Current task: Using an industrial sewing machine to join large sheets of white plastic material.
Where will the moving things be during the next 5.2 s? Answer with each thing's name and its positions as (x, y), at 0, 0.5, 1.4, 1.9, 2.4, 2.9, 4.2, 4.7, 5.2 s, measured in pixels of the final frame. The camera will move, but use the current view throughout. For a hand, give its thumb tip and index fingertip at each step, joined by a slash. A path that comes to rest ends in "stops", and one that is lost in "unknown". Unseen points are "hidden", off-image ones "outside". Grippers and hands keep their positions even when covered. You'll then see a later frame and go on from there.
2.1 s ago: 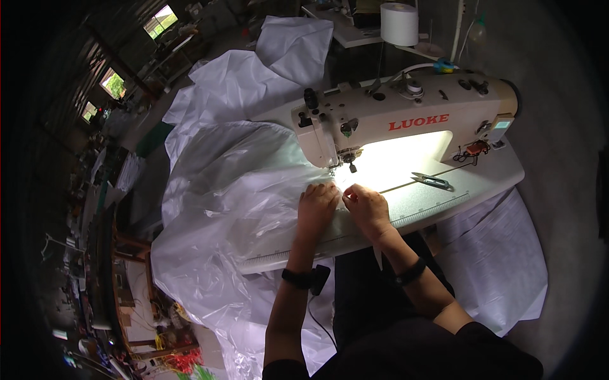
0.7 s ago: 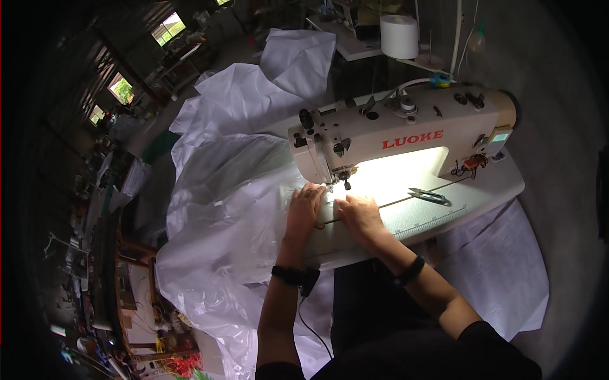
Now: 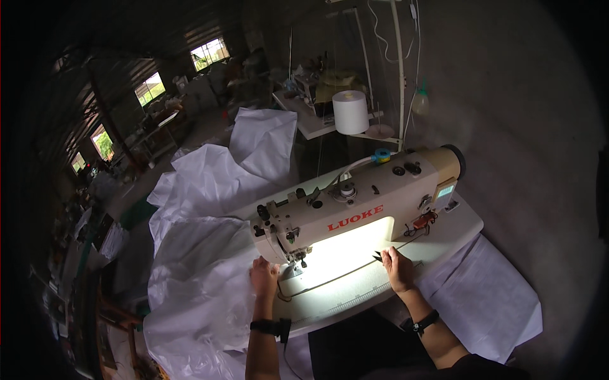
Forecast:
large translucent white plastic sheet: (200, 290) (197, 308) (191, 340) outside outside outside (216, 363) (185, 354) (115, 343)
metal thread snips: (383, 257) (369, 267) (345, 277) (331, 283) stops
left hand: (277, 267)/(272, 260) (262, 269)/(257, 266) (261, 317)/(259, 315) outside outside outside (319, 326)/(296, 323) outside/(250, 379) outside
right hand: (382, 254)/(386, 256) (367, 272)/(370, 260) (307, 292)/(289, 278) (148, 178)/(157, 170) (101, 79)/(114, 72) (121, 69)/(132, 65) (183, 8)/(180, 15) (209, 18)/(208, 23) (159, 115)/(162, 111)

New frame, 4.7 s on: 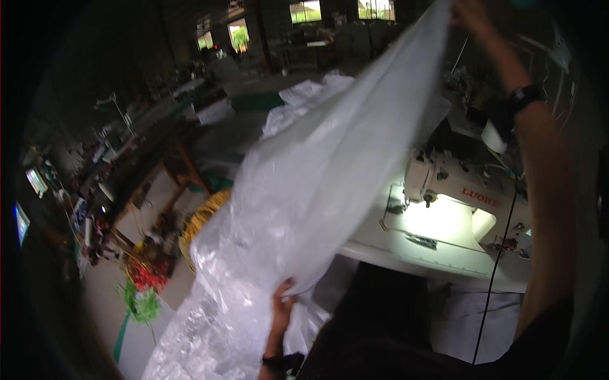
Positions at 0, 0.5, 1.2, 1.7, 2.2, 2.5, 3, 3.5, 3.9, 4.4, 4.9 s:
large translucent white plastic sheet: (281, 214) (207, 170) (287, 240) (303, 247) (301, 246) (311, 253) (315, 245) (320, 248) (325, 244) (332, 251) (327, 244)
left hand: (292, 296)/(287, 283) (207, 314)/(210, 305) (358, 338)/(364, 327) (330, 209)/(328, 191) (329, 178)/(321, 165) (364, 190)/(358, 173) (370, 187)/(368, 170) (369, 197)/(368, 178) (380, 200)/(376, 182) (363, 231)/(370, 206) (429, 328)/(443, 318)
right hand: outside/(440, 1) (373, 34)/(374, 33) (366, 276)/(370, 283) (370, 287)/(373, 288) (347, 280)/(347, 281) (387, 321)/(388, 322) (384, 298)/(381, 301) (388, 303)/(388, 304) (377, 316)/(370, 317) (384, 301)/(384, 301) (458, 328)/(459, 316)

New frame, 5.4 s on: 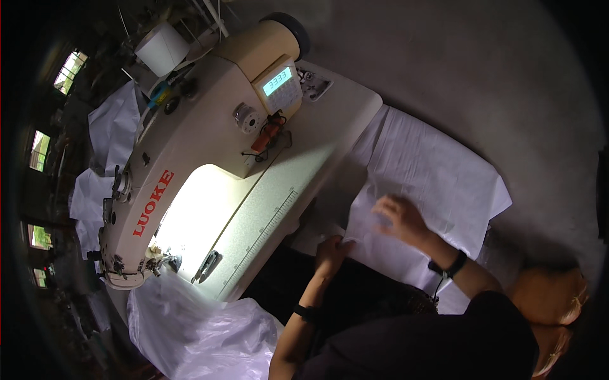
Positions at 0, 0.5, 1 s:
left hand: (354, 244)/(344, 247) (365, 250)/(352, 256) (364, 247)/(355, 232)
right hand: (378, 228)/(376, 213) (389, 245)/(383, 237) (390, 245)/(395, 237)

